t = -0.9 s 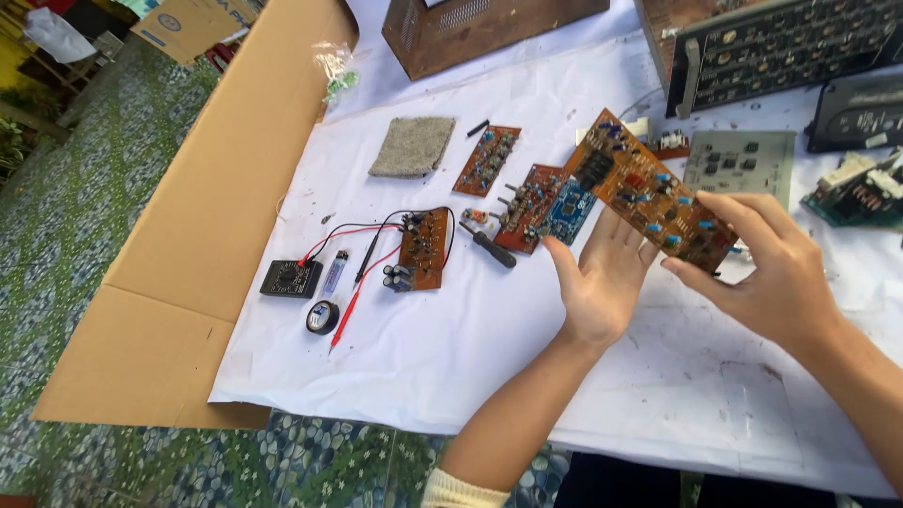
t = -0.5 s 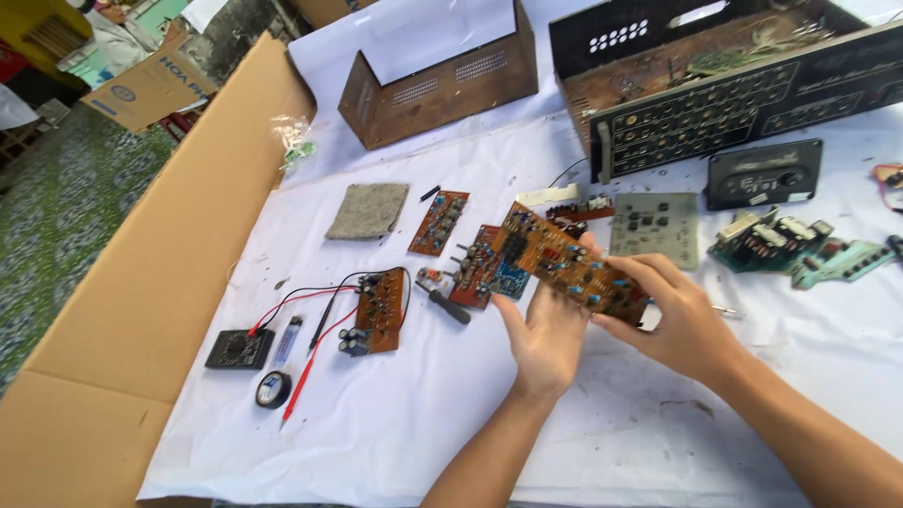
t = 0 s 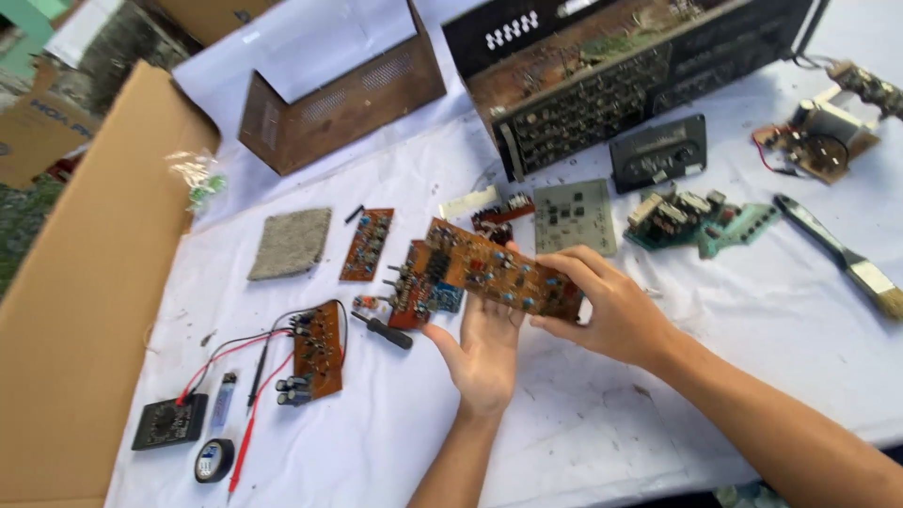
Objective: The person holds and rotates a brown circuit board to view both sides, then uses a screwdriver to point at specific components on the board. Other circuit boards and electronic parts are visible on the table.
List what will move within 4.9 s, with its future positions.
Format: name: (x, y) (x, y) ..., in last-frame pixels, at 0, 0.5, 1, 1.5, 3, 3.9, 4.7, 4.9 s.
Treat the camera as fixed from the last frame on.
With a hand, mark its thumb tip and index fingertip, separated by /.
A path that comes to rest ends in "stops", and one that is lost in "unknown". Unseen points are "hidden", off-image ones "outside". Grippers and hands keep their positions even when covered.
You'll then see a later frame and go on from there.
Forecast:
long brown circuit board: (501, 272) (504, 277) (512, 267) (518, 269) (535, 327) (556, 321) stops
clear tester screwdriver with gold cap: (624, 292) (624, 292) (624, 292) (624, 292) (624, 292) (577, 276) stops
left hand: (418, 330)/(489, 251) (450, 337)/(495, 254) (515, 310)/(519, 261) (520, 296)/(535, 284) (518, 337)/(505, 280) (546, 358)/(533, 299) (542, 358)/(533, 309) (542, 358)/(533, 310)
right hand: (538, 320)/(535, 258) (535, 328)/(536, 263) (542, 312)/(544, 250) (550, 322)/(545, 253) (575, 323)/(561, 275) (581, 276)/(573, 233) (571, 289)/(574, 245) (570, 287)/(570, 243)

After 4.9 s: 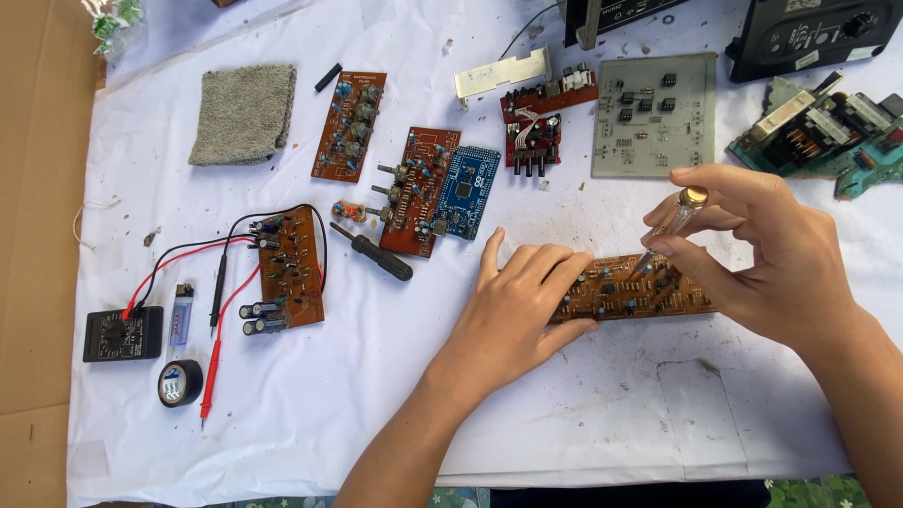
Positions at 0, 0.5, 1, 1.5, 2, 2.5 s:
clear tester screwdriver with gold cap: (669, 230) (664, 237) (666, 248) (680, 208) (677, 218) (674, 222)
right hand: (660, 243)/(682, 179) (663, 248)/(668, 194) (674, 246)/(671, 197) (675, 214)/(709, 145) (670, 225)/(705, 157) (670, 226)/(706, 160)

